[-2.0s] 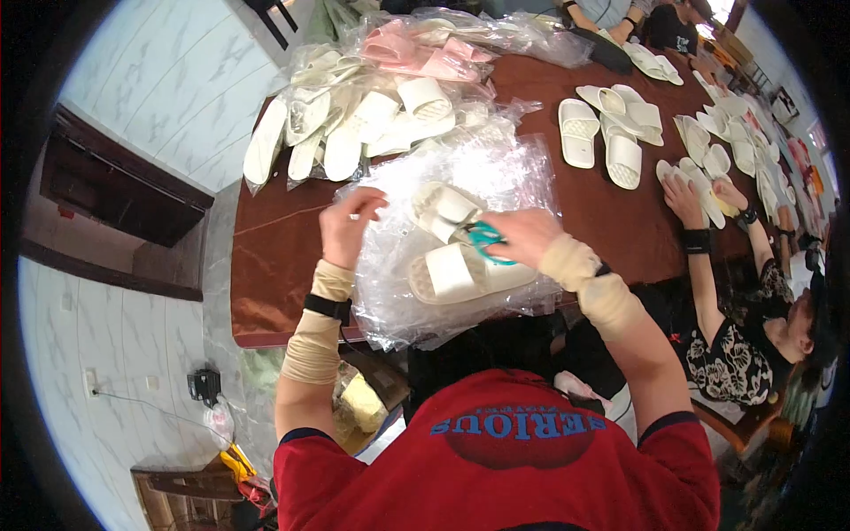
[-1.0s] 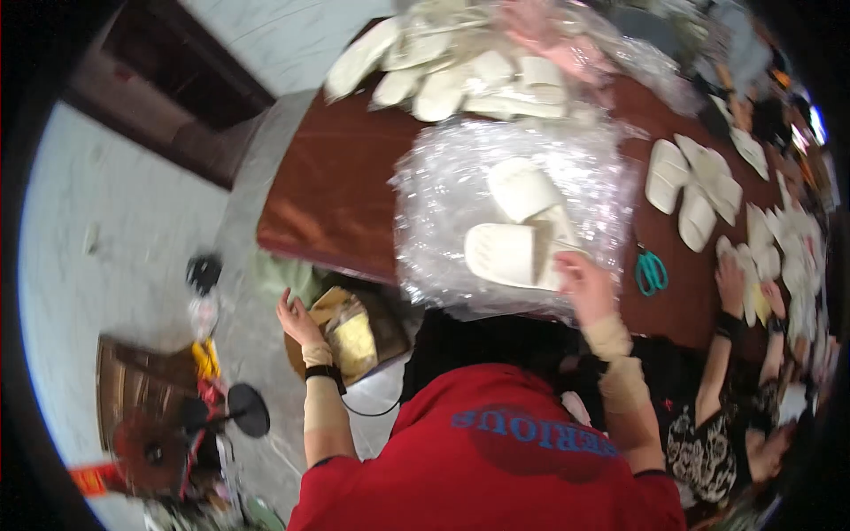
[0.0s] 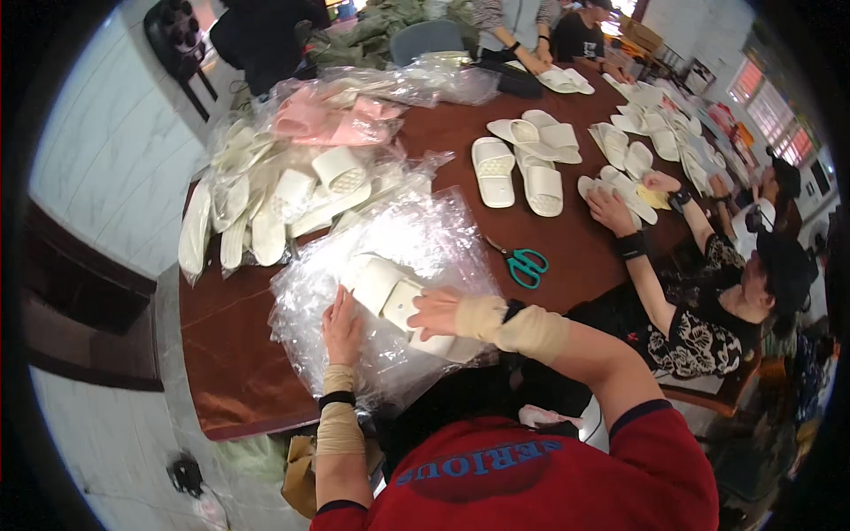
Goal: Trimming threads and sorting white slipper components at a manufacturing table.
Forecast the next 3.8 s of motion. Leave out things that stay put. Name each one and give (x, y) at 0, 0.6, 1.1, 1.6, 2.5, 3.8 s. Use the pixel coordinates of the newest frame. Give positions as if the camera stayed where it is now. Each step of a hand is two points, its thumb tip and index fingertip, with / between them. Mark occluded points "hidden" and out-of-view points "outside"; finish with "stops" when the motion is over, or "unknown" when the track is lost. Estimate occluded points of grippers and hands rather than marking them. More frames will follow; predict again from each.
white slipper: (428, 321) (476, 276) (574, 153) stops
white slipper: (379, 285) (430, 222) (553, 121) (553, 121) (553, 121) hidden
white slipper: (340, 173) (340, 173) (340, 173) (340, 175) (426, 353) (392, 373)
white slipper: (292, 194) (292, 194) (292, 194) (294, 192) (393, 317) (369, 322)
clear plastic bag: (316, 183) (316, 183) (316, 183) (316, 185) (404, 320) (398, 330)
left hand: (356, 322)/(352, 293) (355, 319)/(340, 292) (359, 330)/(352, 301) (308, 218)/(301, 196) (328, 333)/(338, 315) (339, 349)/(333, 328)
right hand: (427, 339)/(421, 327) (468, 272)/(466, 253) (427, 306)/(416, 271) (424, 320)/(415, 286) (417, 313)/(411, 283) (456, 312)/(440, 288)

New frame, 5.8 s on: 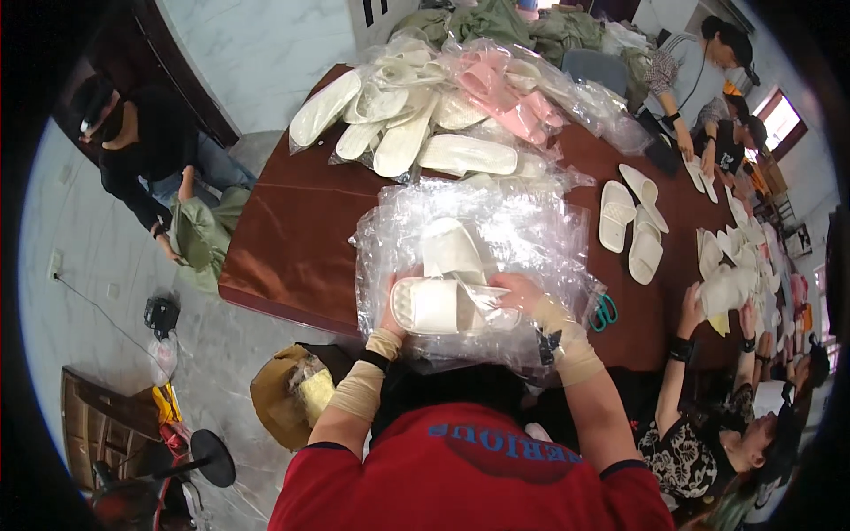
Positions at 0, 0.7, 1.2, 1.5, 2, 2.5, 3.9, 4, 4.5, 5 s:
white slipper: (452, 307) (449, 304) (457, 311) (453, 315) (473, 316) (483, 321) (675, 258) stops
white slipper: (454, 255) (436, 249) (463, 261) (452, 260) (484, 273) (496, 286) hidden hidden hidden hidden
clear plastic bag: (485, 292) (478, 284) (487, 299) (476, 297) (494, 302) (476, 322) hidden hidden hidden hidden
green woven sack: (210, 239) (210, 239) (210, 239) (210, 239) (210, 239) (210, 239) (210, 239) (210, 239) (337, 120) (356, 85)
left hand: (410, 286)/(426, 268) (376, 261)/(380, 239) (406, 267)/(407, 242) (385, 252)/(384, 231) (417, 265)/(410, 242) (411, 286)/(404, 262) (379, 258)/(392, 250) (365, 259)/(379, 250) (293, 264)/(314, 248) (290, 88)/(272, 77)
right hand: (492, 303)/(489, 283) (486, 296)/(477, 270) (498, 308)/(497, 273) (490, 292)/(486, 272) (518, 297)/(516, 286) (524, 319)/(528, 301) (530, 316)/(532, 292) (521, 313)/(525, 287) stops

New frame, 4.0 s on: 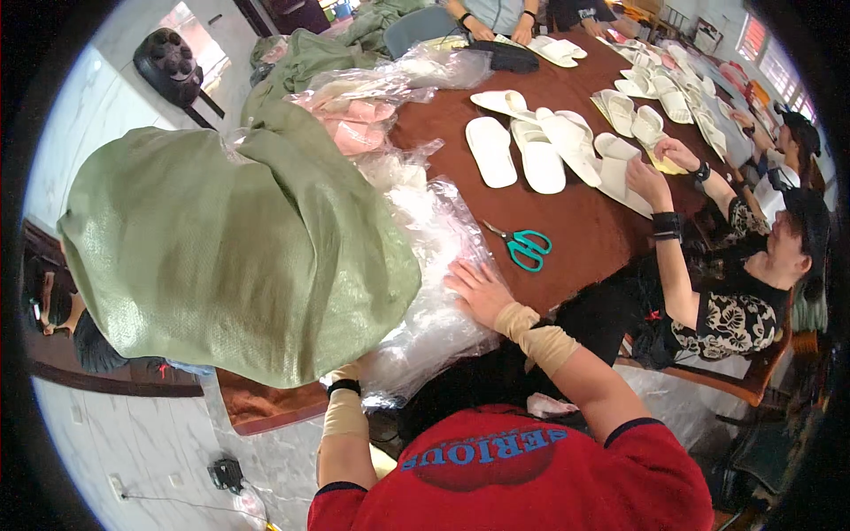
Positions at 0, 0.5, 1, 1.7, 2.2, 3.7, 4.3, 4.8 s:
green woven sack: (242, 246) (220, 255) (204, 227) (183, 239) (186, 235) (153, 260) stops
left hand: (316, 340)/(326, 324) (263, 381)/(272, 357) (161, 274)/(147, 274) (92, 281)/(89, 282) (105, 273)/(92, 252) (281, 298)/(252, 277) (309, 347)/(288, 330) (293, 308)/(267, 290)
right hand: (460, 303)/(448, 279) (461, 301)/(450, 278) (467, 299)/(457, 275) (481, 300)/(471, 273) (454, 307)/(455, 272) (453, 308)/(453, 272) (449, 306)/(451, 271) (460, 298)/(450, 273)

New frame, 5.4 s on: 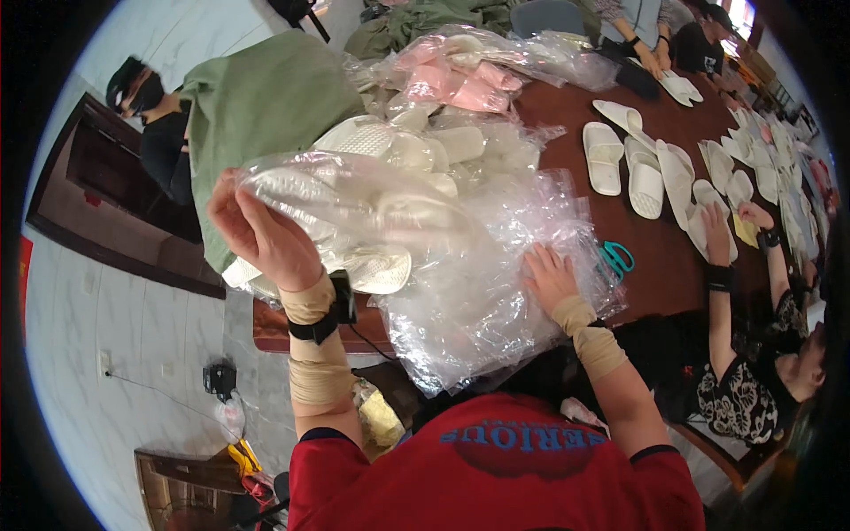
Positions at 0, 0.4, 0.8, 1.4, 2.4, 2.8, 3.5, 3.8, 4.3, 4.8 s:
bagged pair of white slippers: (372, 212) (505, 279) (508, 273) (508, 278) (512, 284) (509, 293) (502, 288) (498, 290) (510, 293) (509, 296)
bagged pair of white slippers: hidden (259, 253) (259, 253) (259, 253) (286, 245) (339, 119) (347, 123) stops
bagged pair of white slippers: (369, 268) (369, 268) (369, 268) (369, 268) (369, 268) (369, 268) (339, 268) (373, 73) (470, 93) (549, 51)
bagged pair of white slippers: hidden hidden hidden hidden hidden hidden hidden hidden (276, 177) (287, 207)
left hand: (256, 188)/(250, 179) (384, 292)/(376, 268) (448, 301)/(431, 275) (456, 303)/(439, 276) (249, 254)/(247, 255) (291, 102)/(271, 106) (343, 276)/(335, 246) (300, 88)/(284, 73) (484, 157)/(482, 113) (276, 206)/(262, 184)
right hand: (528, 281)/(529, 255) (535, 278)/(537, 255) (591, 246)/(588, 237) (546, 235)/(555, 228) (548, 233)/(557, 232) (546, 241)/(557, 244) (550, 237)/(554, 235) (545, 240)/(551, 240) (557, 247)/(559, 244) (555, 249)/(554, 242)

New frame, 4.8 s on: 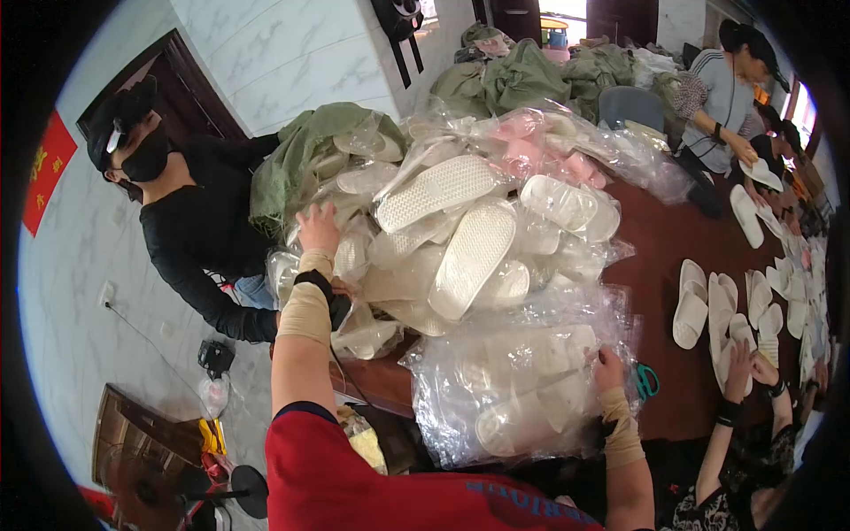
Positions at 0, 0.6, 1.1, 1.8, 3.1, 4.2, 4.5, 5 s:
bagged pair of white slippers: (531, 388) (529, 385) (552, 382) (532, 392) (527, 386) (538, 391) (543, 400) (532, 390)
bagged pair of white slippers: (343, 242) (528, 201) (632, 233) (612, 213) (612, 213) hidden hidden hidden
bagged pair of white slippers: hidden hidden hidden (313, 187) (362, 171) hidden hidden hidden
bagged pair of white slippers: hidden hidden hidden hidden hidden (351, 181) (357, 189) (520, 170)
left hand: (332, 238)/(324, 210) (498, 166)/(513, 144) (634, 204)/(646, 198) (366, 175)/(362, 166) (373, 186)/(365, 177) (340, 185)/(322, 173) (348, 213)/(342, 202) (499, 170)/(489, 158)
right hand: (587, 353)/(588, 347) (580, 351)/(587, 349) (590, 358)/(593, 356) (588, 355)/(593, 363) (585, 361)/(594, 369) (591, 360)/(595, 359) (597, 365)/(599, 368) (590, 359)/(597, 357)

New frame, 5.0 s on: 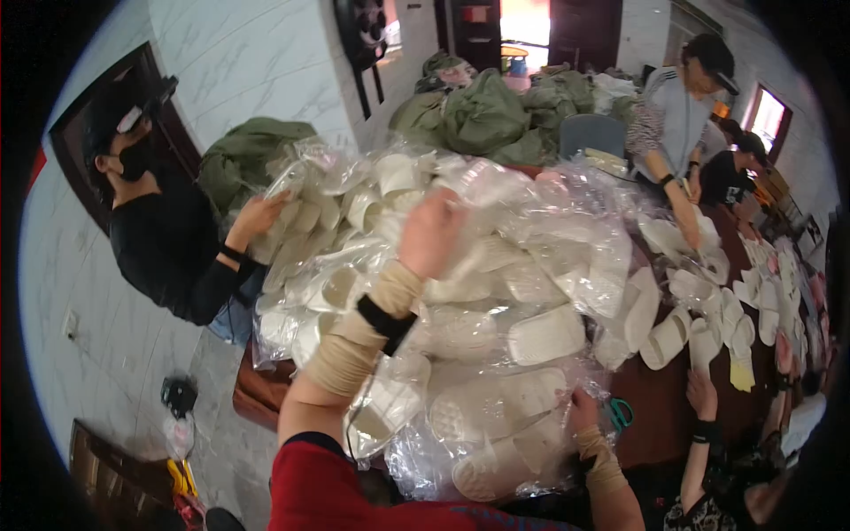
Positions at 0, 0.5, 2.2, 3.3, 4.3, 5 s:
bagged pair of white slippers: (502, 431) (495, 423) (509, 434) (496, 442) (509, 429) (675, 359)
bagged pair of white slippers: (485, 219) (549, 254) hidden hidden hidden hidden
bagged pair of white slippers: hidden hidden (363, 172) (391, 154) (469, 247) (469, 247)
left hand: (462, 219)/(451, 205) (498, 242)/(497, 216) (427, 216)/(434, 203) (394, 135)/(380, 123) (440, 431)/(440, 406) (442, 422)/(441, 398)
right hand: (559, 396)/(565, 393) (556, 393)/(560, 387) (559, 392)/(561, 391) (562, 402)/(568, 402) (560, 390)/(573, 388) (736, 336)/(744, 340)

